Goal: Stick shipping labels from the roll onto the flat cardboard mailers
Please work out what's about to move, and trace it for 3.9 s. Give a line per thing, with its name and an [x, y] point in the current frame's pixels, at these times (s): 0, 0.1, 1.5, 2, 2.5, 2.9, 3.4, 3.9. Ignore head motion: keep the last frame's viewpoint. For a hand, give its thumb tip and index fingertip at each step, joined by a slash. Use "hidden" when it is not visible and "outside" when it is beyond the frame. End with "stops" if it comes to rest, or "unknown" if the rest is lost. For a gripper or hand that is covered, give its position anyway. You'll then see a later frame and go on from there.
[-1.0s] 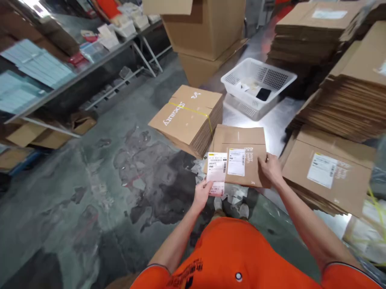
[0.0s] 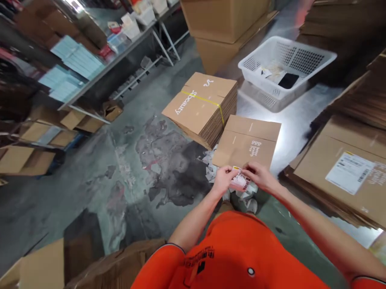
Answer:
strip of shipping labels: [239, 180] [236, 179] [218, 191] [218, 165] [232, 176] [246, 188] [232, 181] [214, 158]
flat cardboard mailer: [248, 144] [248, 144] [248, 144] [250, 150] [353, 169] stops
left hand: [239, 171]/[234, 174] [235, 172]/[229, 177] [216, 189]/[217, 189] [217, 168]/[219, 167] unknown
right hand: [242, 168]/[244, 171] [244, 157]/[247, 161] [239, 140]/[240, 135] [268, 153]/[271, 149] [384, 182]/outside [250, 178]/[252, 186] [243, 145]/[246, 147] [232, 151]/[235, 140]

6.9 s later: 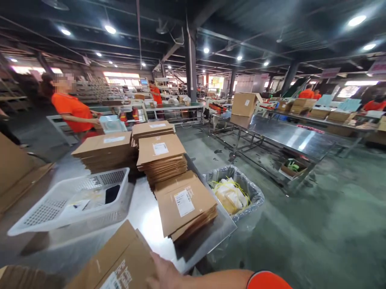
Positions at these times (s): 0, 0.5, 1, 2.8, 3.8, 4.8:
strip of shipping labels: hidden hidden outside [153, 288] outside outside
flat cardboard mailer: [116, 265] [186, 199] [179, 197] hidden hidden hidden
right hand: [147, 284]/[144, 258] [187, 212]/[188, 190] outside unknown

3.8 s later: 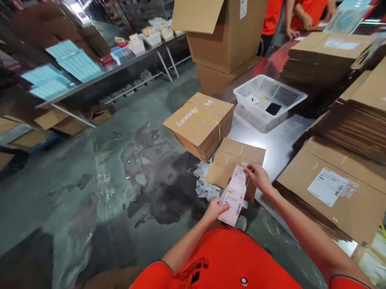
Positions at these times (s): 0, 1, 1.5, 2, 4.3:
strip of shipping labels: [233, 202] [217, 178] [257, 200] [238, 204] [256, 203]
flat cardboard mailer: [235, 164] [234, 167] [348, 192] [348, 192] hidden
left hand: [232, 203]/[228, 203] [210, 182]/[213, 185] [251, 201]/[247, 206] [237, 192]/[235, 195] [249, 215]/[249, 194]
right hand: [243, 169]/[244, 171] [252, 179]/[255, 174] [344, 200]/[366, 188] [240, 193]/[243, 200] [258, 195]/[265, 200]

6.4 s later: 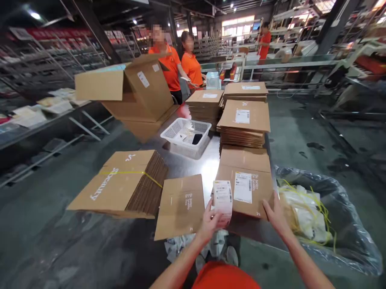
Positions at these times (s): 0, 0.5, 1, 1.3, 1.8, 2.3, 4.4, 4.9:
strip of shipping labels: [223, 202] [222, 198] [224, 208] [193, 243] [173, 242] [152, 228] [209, 186] [209, 182]
flat cardboard mailer: [244, 184] [247, 178] [249, 172] [249, 172] [249, 172] [249, 172] hidden hidden
flat cardboard mailer: [180, 206] [180, 206] [180, 206] [180, 206] [180, 206] [180, 206] [237, 182] [239, 179]
left hand: [221, 208]/[224, 208] [224, 192]/[228, 192] [220, 223]/[226, 221] [189, 237]/[191, 230] [173, 254]/[173, 254] [148, 241]/[152, 240] [212, 167]/[212, 168] [214, 163]/[217, 164]

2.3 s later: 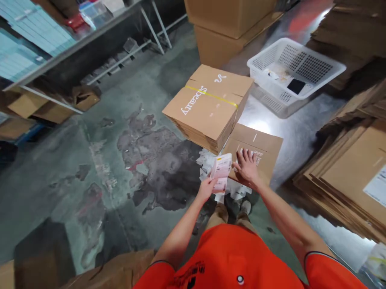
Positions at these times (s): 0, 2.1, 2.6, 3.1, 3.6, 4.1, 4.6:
strip of shipping labels: [221, 173] [314, 174] [315, 170] [331, 196] [293, 220] [248, 207] [218, 211]
flat cardboard mailer: [255, 154] [339, 186] [349, 185] [357, 181] stops
left hand: [217, 182]/[219, 182] [340, 155]/[331, 155] [341, 149]/[342, 153] [340, 199]/[325, 194] [292, 226]/[278, 197] [246, 199]/[241, 203] [218, 213]/[216, 217]

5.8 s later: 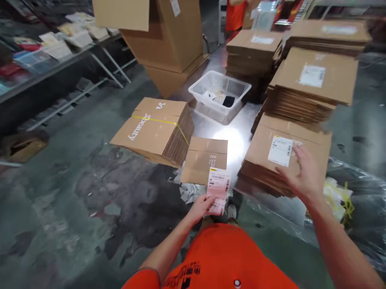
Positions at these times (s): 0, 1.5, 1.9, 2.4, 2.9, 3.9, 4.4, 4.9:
strip of shipping labels: [217, 191] [189, 173] [193, 175] [215, 194] [199, 186] [181, 175] [246, 157] [257, 158]
flat cardboard mailer: [204, 161] [208, 158] [257, 144] [274, 145] [274, 145] [274, 145] hidden hidden
flat cardboard mailer: hidden hidden [203, 158] [203, 158] [203, 158] [211, 156] [286, 156] [286, 156]
left hand: [217, 197]/[215, 203] [185, 179]/[187, 177] [192, 182]/[195, 185] [214, 198]/[214, 192] [199, 188]/[197, 191] [183, 181]/[186, 183] [247, 155]/[248, 157] [265, 150]/[260, 153]
right hand: [272, 167]/[283, 147] [217, 165]/[222, 161] [274, 164]/[288, 155] [214, 180]/[215, 178] [201, 166]/[204, 168] [223, 168]/[232, 155] unknown

